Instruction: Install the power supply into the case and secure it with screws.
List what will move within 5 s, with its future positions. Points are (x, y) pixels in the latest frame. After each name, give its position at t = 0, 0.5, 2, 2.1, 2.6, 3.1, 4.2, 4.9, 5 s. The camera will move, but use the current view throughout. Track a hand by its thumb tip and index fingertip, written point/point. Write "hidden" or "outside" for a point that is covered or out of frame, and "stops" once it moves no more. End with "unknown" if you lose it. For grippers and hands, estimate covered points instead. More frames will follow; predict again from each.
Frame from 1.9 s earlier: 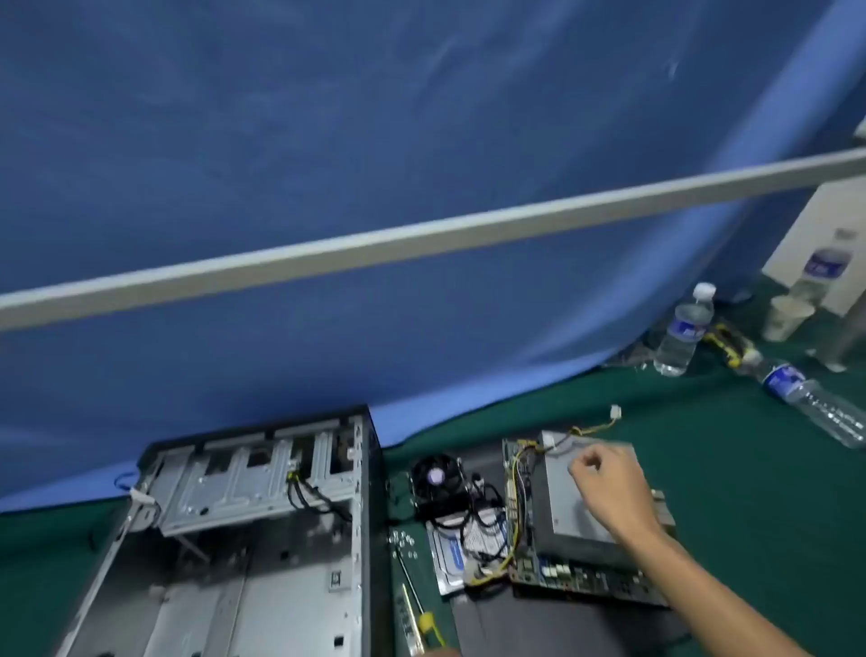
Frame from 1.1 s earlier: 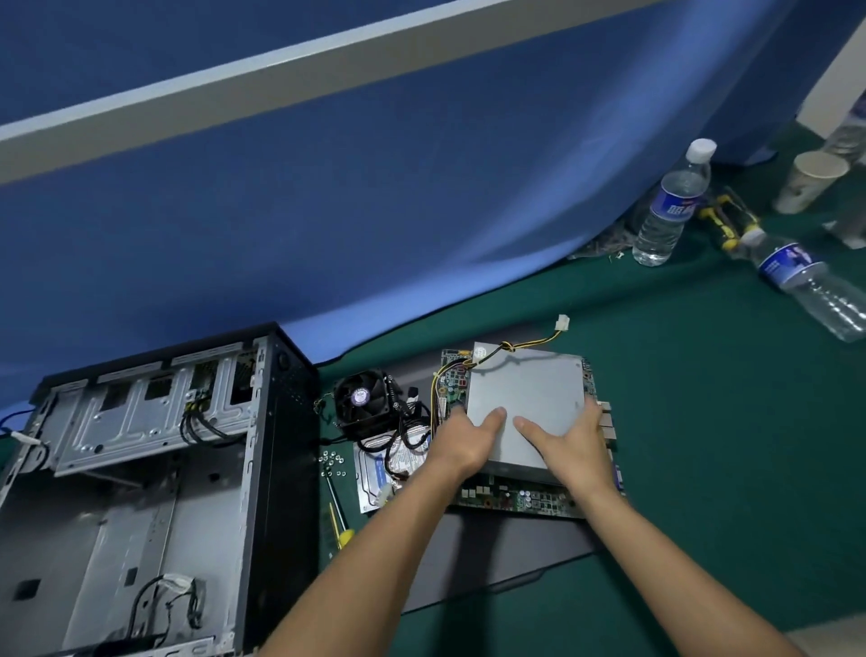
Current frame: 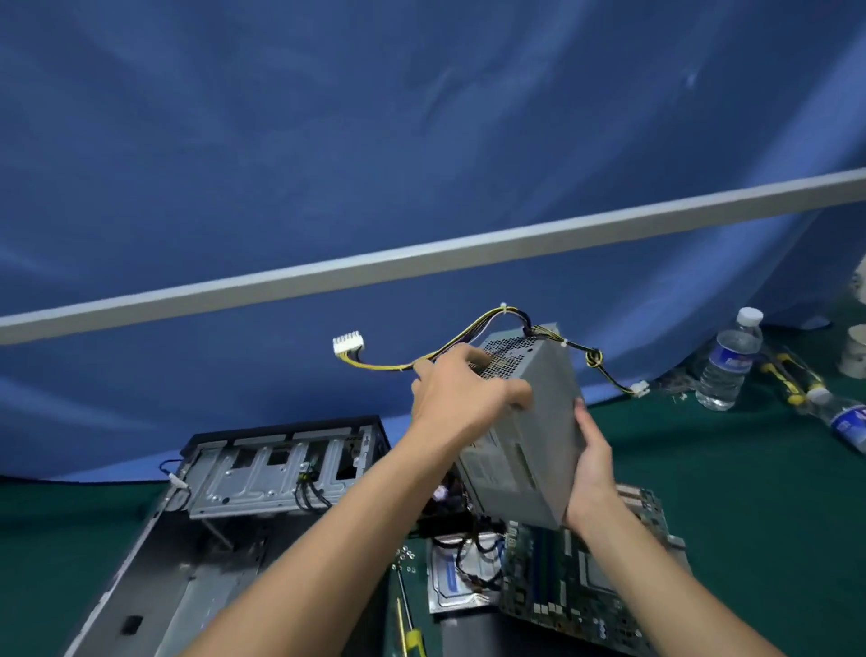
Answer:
grey metal power supply: (530, 431) (337, 403) (160, 532) (157, 529) (127, 519) (170, 531) (165, 549) (196, 581) (194, 589)
left hand: (523, 394)/(492, 358) (255, 383)/(250, 397) (111, 535)/(134, 443) (111, 532)/(132, 439) (72, 530)/(66, 436) (112, 526)/(108, 441) (136, 544)/(152, 476) (196, 567)/(195, 503) (202, 570)/(193, 508)
right hand: (570, 398)/(531, 411) (328, 405)/(360, 423) (247, 513)/(255, 491) (254, 494)/(263, 479) (232, 463)/(255, 459) (282, 451)/(291, 456) (211, 535)/(229, 536) (216, 536)/(229, 569) (216, 529)/(226, 566)

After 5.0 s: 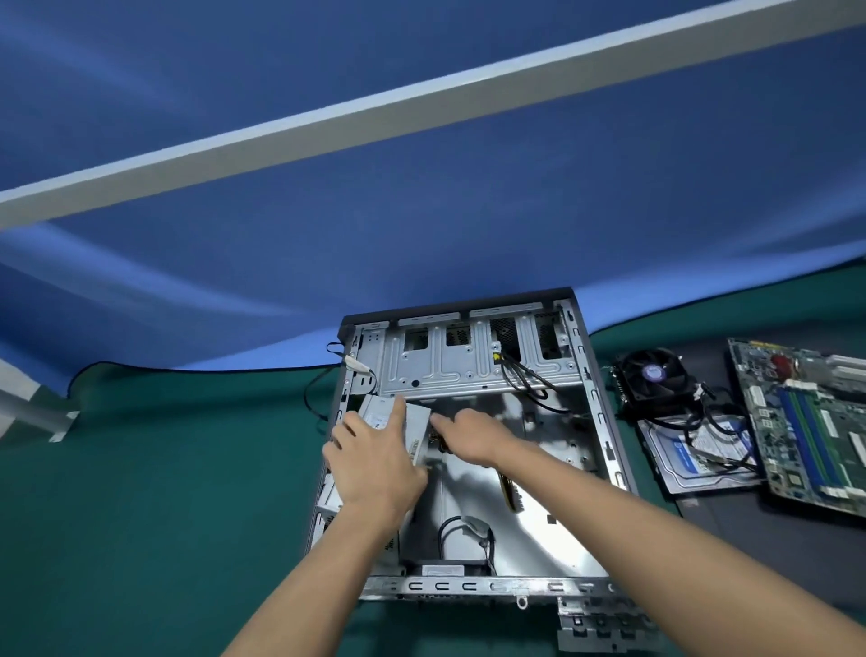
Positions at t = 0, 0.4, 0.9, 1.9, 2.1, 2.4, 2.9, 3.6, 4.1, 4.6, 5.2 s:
grey metal power supply: (386, 467) (382, 458) (382, 461) (378, 459) (378, 463) (377, 470) (378, 465) (376, 475) (368, 493) (365, 483) (357, 487)
left hand: (425, 452)/(395, 389) (417, 451)/(385, 392) (418, 441)/(377, 394) (423, 447)/(384, 397) (421, 451)/(384, 398) (421, 454)/(383, 402) (415, 443)/(360, 405) (352, 449)/(338, 424) (344, 461)/(320, 466) (344, 448)/(329, 463) (342, 437)/(332, 486)
right hand: (427, 411)/(457, 448) (407, 409)/(438, 439) (405, 407)/(437, 435) (420, 434)/(416, 442) (411, 424)/(422, 450) (412, 427)/(418, 450) (404, 416)/(435, 449) (380, 412)/(401, 425) (380, 424)/(392, 438) (397, 394)/(396, 431) (380, 405)/(389, 428)

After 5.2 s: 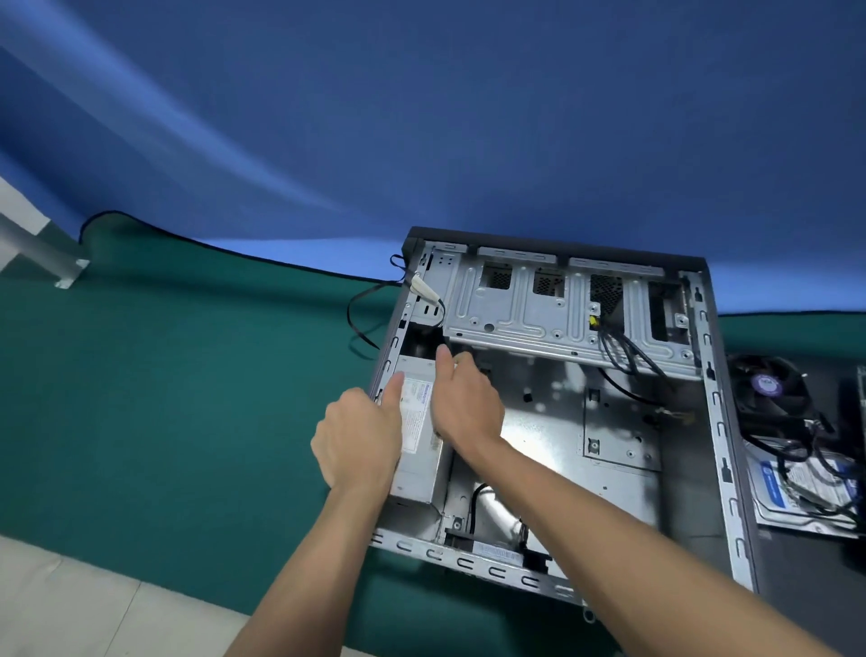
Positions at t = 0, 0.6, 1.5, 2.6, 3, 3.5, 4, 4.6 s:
grey metal power supply: (418, 436) (415, 466) (395, 472) (412, 455) stops
left hand: (395, 369)/(372, 420) (398, 374)/(376, 399) (461, 423)/(452, 400) (725, 414)/(746, 431) (721, 412)/(740, 433) (729, 410)/(743, 437) (724, 413)/(747, 442) (749, 394)/(746, 413)
right hand: (445, 343)/(444, 369) (424, 373)/(427, 383) (656, 492)/(647, 524) (719, 452)/(700, 441) (709, 441)/(693, 434) (713, 443)/(700, 439) (711, 436)/(687, 426) (768, 419)/(774, 426)

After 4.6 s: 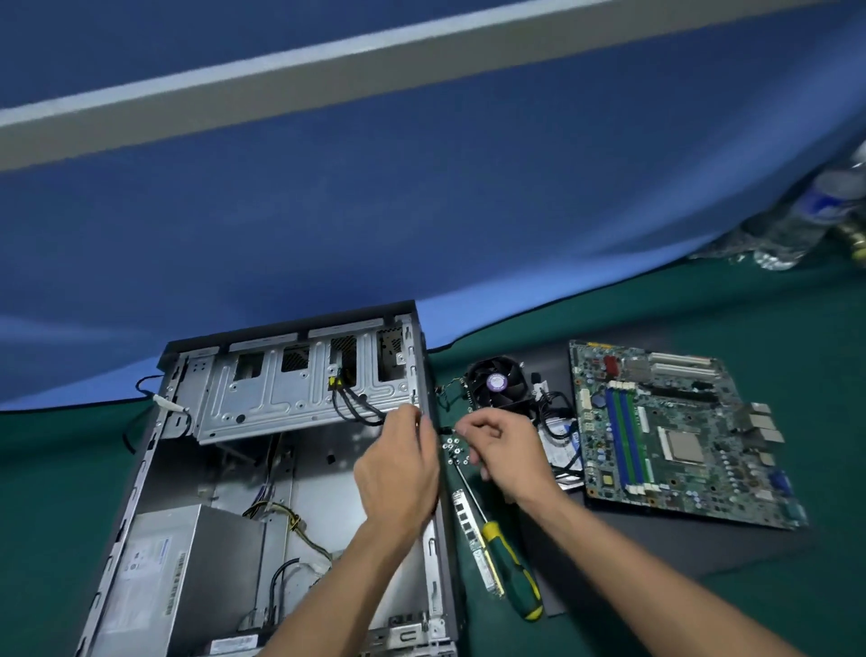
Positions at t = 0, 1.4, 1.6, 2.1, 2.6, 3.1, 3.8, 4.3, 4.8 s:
green and yellow screwdriver: (492, 532) (482, 487) (466, 470) outside outside outside outside outside outside
small silver screw: (459, 428) hidden hidden (117, 565) outside outside outside outside outside
left hand: (422, 415)/(422, 432) (384, 438)/(394, 453) (336, 430)/(351, 444) (123, 550)/(142, 562) outside outside outside outside outside
right hand: (459, 424)/(454, 431) (471, 481)/(471, 471) (453, 459)/(447, 444) outside/(198, 646) outside outside outside outside outside

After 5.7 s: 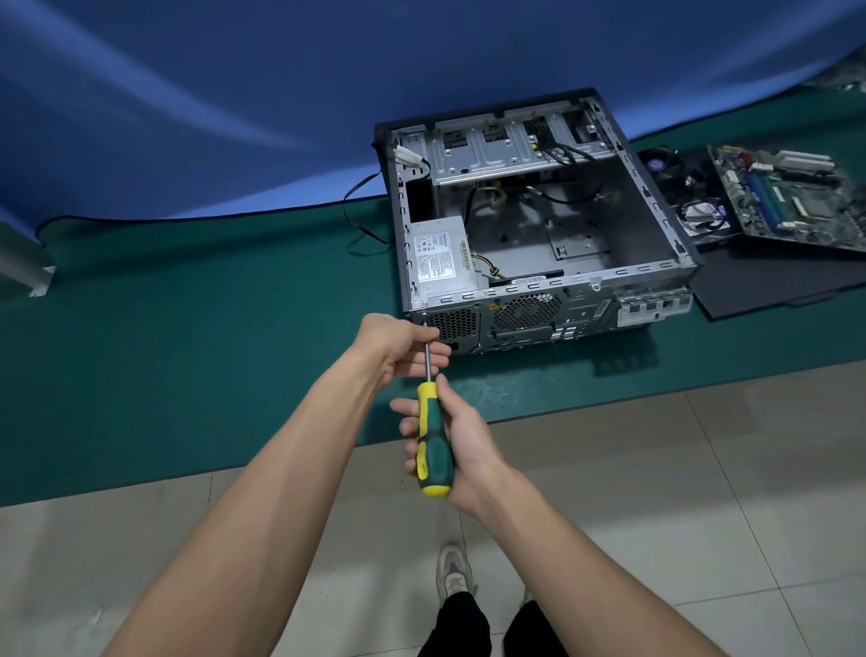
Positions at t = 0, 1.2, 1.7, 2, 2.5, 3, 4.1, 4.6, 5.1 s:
green and yellow screwdriver: (430, 404) (430, 406) (428, 399) (431, 402) (432, 404) (440, 401) (440, 404) (442, 400) (480, 379)
left hand: (437, 334)/(437, 344) (438, 340)/(437, 353) (438, 339)/(433, 347) (436, 339)/(441, 348) (431, 338)/(457, 348) (433, 339)/(451, 348) (438, 345)/(450, 350) (444, 344)/(448, 351) (443, 333)/(457, 339)
right hand: (423, 374)/(390, 411) (419, 382)/(403, 411) (424, 372)/(389, 400) (420, 382)/(408, 408) (421, 381)/(407, 408) (439, 389)/(404, 407) (433, 390)/(411, 420) (434, 397)/(423, 430) (465, 380)/(479, 409)

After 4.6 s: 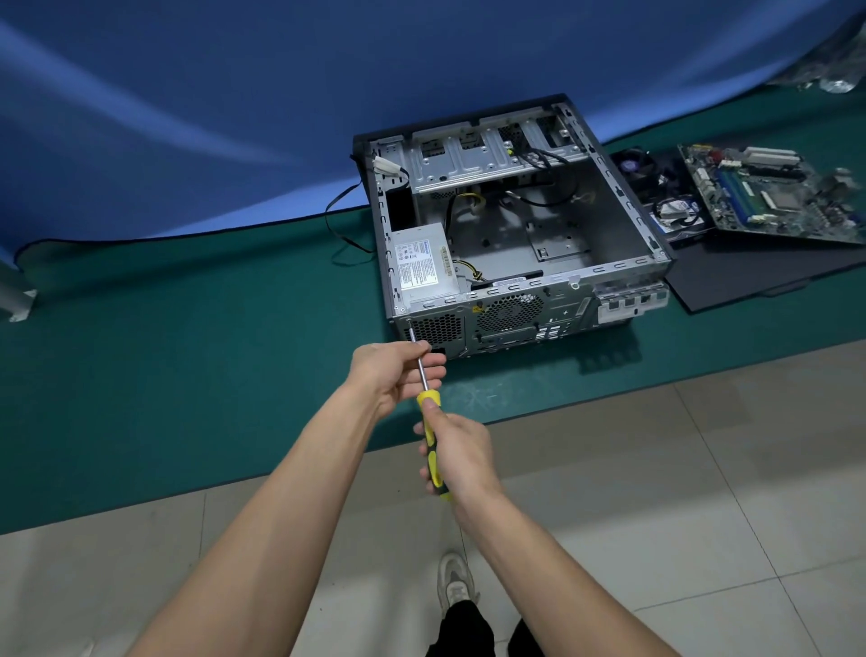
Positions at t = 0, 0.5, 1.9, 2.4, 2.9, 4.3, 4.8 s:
green and yellow screwdriver: (429, 404) (465, 380) (607, 197) (591, 211) (592, 207) (656, 29) (549, 63)
left hand: (429, 348)/(433, 354) (427, 337)/(441, 342) (570, 152)/(580, 156) (567, 153)/(579, 158) (567, 155)/(580, 153) (598, 31)/(626, 71) (465, 46)/(483, 65)
right hand: (421, 401)/(411, 435) (450, 382)/(465, 410) (599, 202)/(602, 209) (591, 218)/(594, 223) (592, 215)/(596, 218) (613, 44)/(609, 61) (513, 78)/(519, 103)

